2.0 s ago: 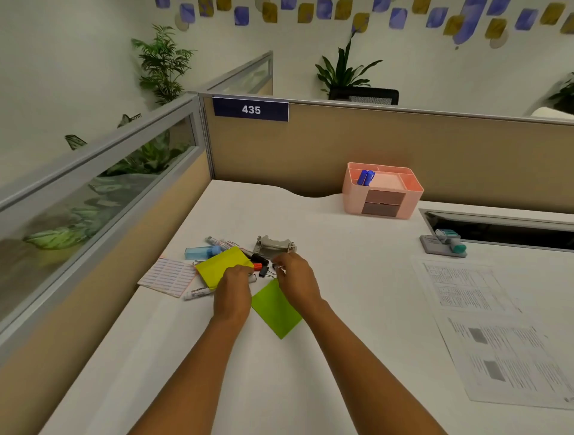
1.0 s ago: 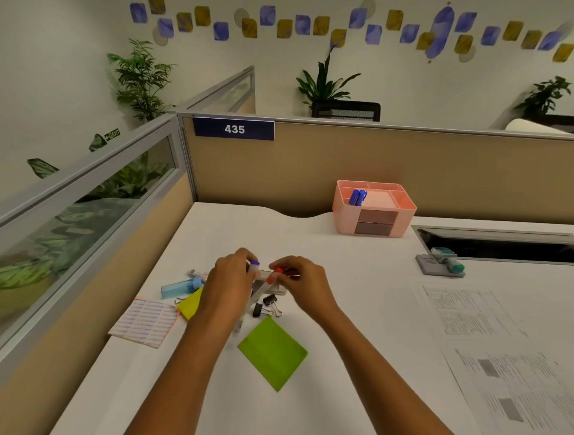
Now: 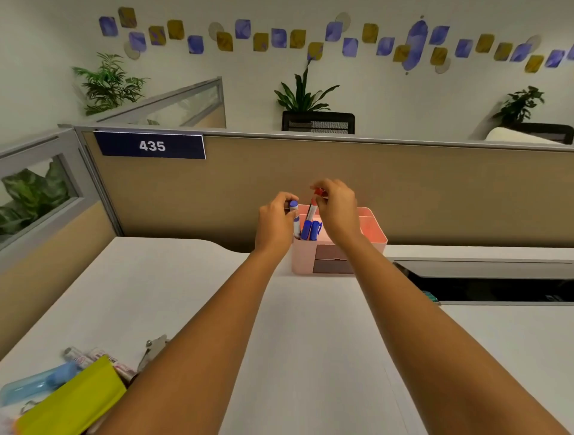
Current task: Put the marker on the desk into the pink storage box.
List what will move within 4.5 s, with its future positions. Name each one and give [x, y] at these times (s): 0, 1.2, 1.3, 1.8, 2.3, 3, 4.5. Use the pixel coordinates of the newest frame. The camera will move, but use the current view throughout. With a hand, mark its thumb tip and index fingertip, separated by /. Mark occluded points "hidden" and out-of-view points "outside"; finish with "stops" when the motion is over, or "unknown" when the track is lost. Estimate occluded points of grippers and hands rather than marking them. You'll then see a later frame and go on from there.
white marker with red cap: [312, 209] [294, 223] stops
white marker with black cap: hidden hidden hidden [116, 365] [143, 360] [295, 230] [301, 216]
white marker with black cap: [82, 360] [82, 360] [82, 360] [82, 360] [140, 312] [219, 246] [293, 211]
left hand: [295, 207]/[294, 198] [160, 370]/[180, 354] [131, 396]/[151, 381] [65, 429]/[80, 399] outside/[118, 433] [206, 247]/[216, 238] [286, 223]/[293, 218]
right hand: [320, 192]/[314, 185] [193, 346]/[184, 336] [175, 370]/[167, 357] [139, 403]/[133, 385] [154, 366]/[153, 350] [318, 221]/[314, 204] [324, 215]/[318, 211]

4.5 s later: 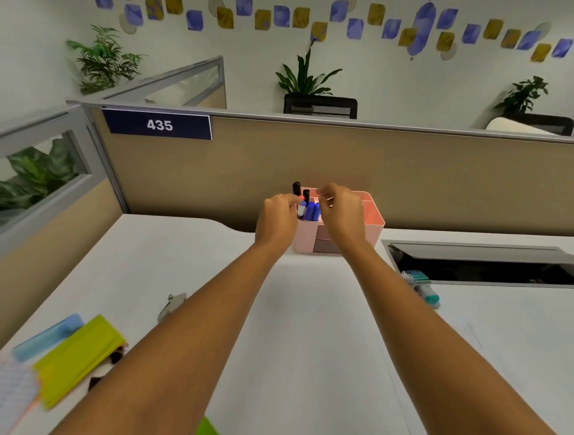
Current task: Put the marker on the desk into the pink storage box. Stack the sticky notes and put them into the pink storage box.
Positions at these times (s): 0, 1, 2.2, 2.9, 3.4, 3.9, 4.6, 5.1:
green sticky note pad: [205, 428] [194, 407] [225, 346] [183, 340] [213, 347] [200, 344] [250, 368] [272, 385]
yellow sticky note pad: [79, 359] [79, 359] [87, 353] [126, 370] [171, 374] [154, 380] outside hidden
orange sticky note pad with printed white backing: [14, 395] [14, 395] [14, 395] [14, 395] [21, 389] [24, 371] [185, 362] [279, 357]
left hand: [292, 202]/[298, 198] outside/[144, 409] [93, 353]/[74, 333] [120, 341]/[137, 332] [26, 398]/outside outside [207, 343]/[222, 327] [251, 388]/[247, 352]
right hand: [327, 196]/[321, 192] outside/[206, 403] [199, 387]/[216, 363] [159, 358]/[172, 346] [192, 367]/[218, 349] [186, 364]/[178, 354] [249, 379]/[260, 352] [279, 396]/[284, 369]

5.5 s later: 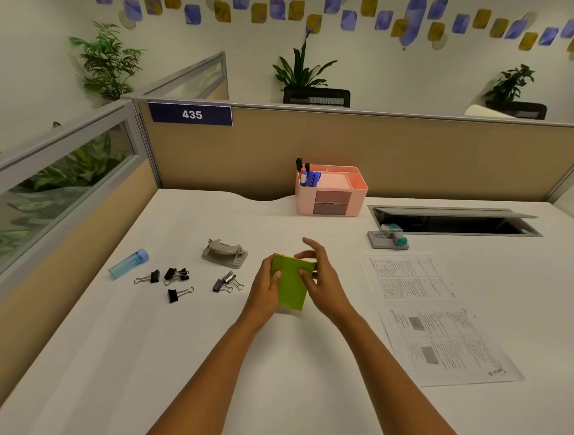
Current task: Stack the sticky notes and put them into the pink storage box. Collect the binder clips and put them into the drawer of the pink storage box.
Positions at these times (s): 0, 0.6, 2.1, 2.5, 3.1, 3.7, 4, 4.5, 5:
green sticky note pad: [292, 282] [318, 228] [356, 181] stops
black binder clip: [178, 294] [178, 294] [178, 294] [178, 294] [186, 291] [183, 292] [186, 285] [197, 274] [252, 273]
black binder clip: [231, 279] [231, 279] [231, 279] [231, 279] [228, 280] hidden hidden hidden [256, 275]
left hand: [278, 268]/[278, 252] [286, 246]/[284, 231] [285, 243]/[285, 240] unknown
right hand: [299, 267]/[300, 241] [332, 218]/[323, 215] [361, 190]/[360, 185] [328, 235]/[323, 226] [238, 290]/[226, 268] [247, 271]/[237, 270] [212, 279]/[225, 270] [230, 267]/[230, 268] [256, 266]/[246, 263]

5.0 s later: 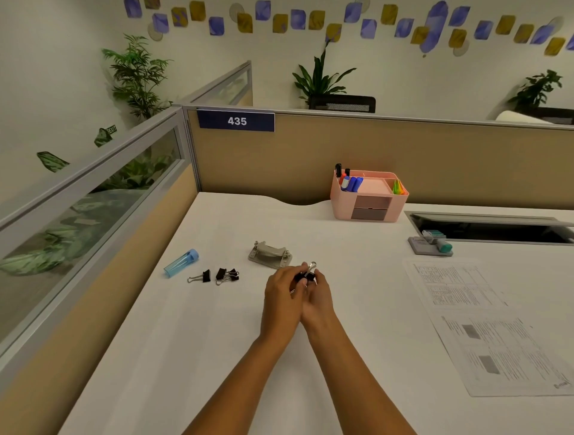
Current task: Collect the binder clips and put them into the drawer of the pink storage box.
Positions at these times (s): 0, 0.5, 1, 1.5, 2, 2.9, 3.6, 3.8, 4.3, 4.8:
black binder clip: [306, 274] [347, 282] [383, 251] [370, 218] [370, 224] [376, 198] [374, 206] [374, 206] [374, 206] hidden
black binder clip: [309, 277] [351, 262] [386, 249] [373, 216] [374, 221] hidden [370, 202] [370, 202] [370, 202] hidden
black binder clip: hidden hidden [385, 253] [371, 220] [372, 226] hidden [376, 208] [376, 208] [376, 208] hidden
translucent upper drawer: [372, 203] [372, 203] [372, 203] [372, 203] [379, 208] [381, 213] [381, 213] [381, 213] [378, 213] [373, 202]
left hand: [302, 278]/[306, 264] [344, 276]/[348, 266] [363, 229]/[364, 221] [370, 197]/[373, 183] [366, 200]/[370, 187] stops
right hand: [308, 268]/[301, 265] [350, 271]/[345, 264] [381, 246]/[382, 235] [371, 207]/[367, 204] [371, 214]/[371, 210] [395, 184]/[389, 186] [388, 191]/[384, 188] [384, 187]/[388, 180] [375, 219]/[376, 188] [377, 201]/[378, 191]

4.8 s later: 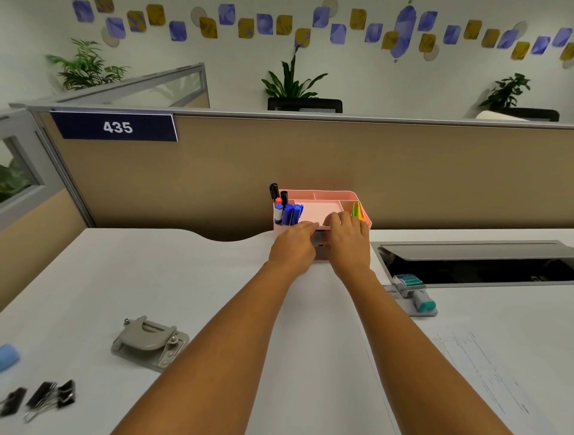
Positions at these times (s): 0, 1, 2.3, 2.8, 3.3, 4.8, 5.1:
black binder clip: [11, 403] [11, 403] [42, 396] [28, 411] [30, 403] [319, 316] [327, 294]
pair of black binder clips: [52, 396] [52, 396] [56, 399] [80, 376] [75, 409] [321, 323] [329, 297]
left hand: [306, 241]/[314, 218] [244, 286]/[241, 254] [27, 405]/[40, 376] outside/[19, 404] [14, 412]/[35, 391] [275, 318]/[284, 295] [302, 281]/[303, 261]
right hand: [329, 236]/[329, 222] [270, 284]/[277, 258] [49, 405]/[61, 366] [67, 395]/[79, 370] [86, 377]/[68, 380] [315, 290]/[306, 296] [322, 274]/[316, 278]

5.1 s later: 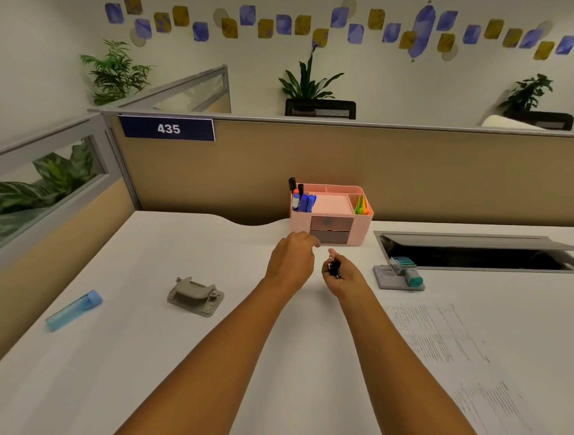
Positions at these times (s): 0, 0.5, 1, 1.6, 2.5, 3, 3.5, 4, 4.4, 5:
black binder clip: [334, 266] [326, 253] [326, 246] [328, 264] [336, 264] [339, 231] [328, 235] [328, 235] [328, 235] hidden
pair of black binder clips: [335, 269] [327, 254] [326, 246] [329, 264] [338, 263] [341, 229] [330, 234] [330, 234] [330, 234] hidden
translucent lower drawer: [330, 237] [330, 237] [337, 237] [334, 252] [334, 252] [331, 253] [331, 253] [325, 254] [327, 244] [328, 236]
left hand: [314, 252]/[315, 238] [319, 233]/[322, 209] [320, 231]/[324, 203] stops
right hand: [330, 250]/[325, 254] [328, 245]/[324, 246] [320, 237]/[314, 233] [323, 256]/[325, 254] [331, 256]/[333, 252] [346, 218]/[342, 222] [341, 221]/[344, 219] [324, 255]/[329, 207] [329, 238]/[330, 212] [334, 243]/[333, 220]

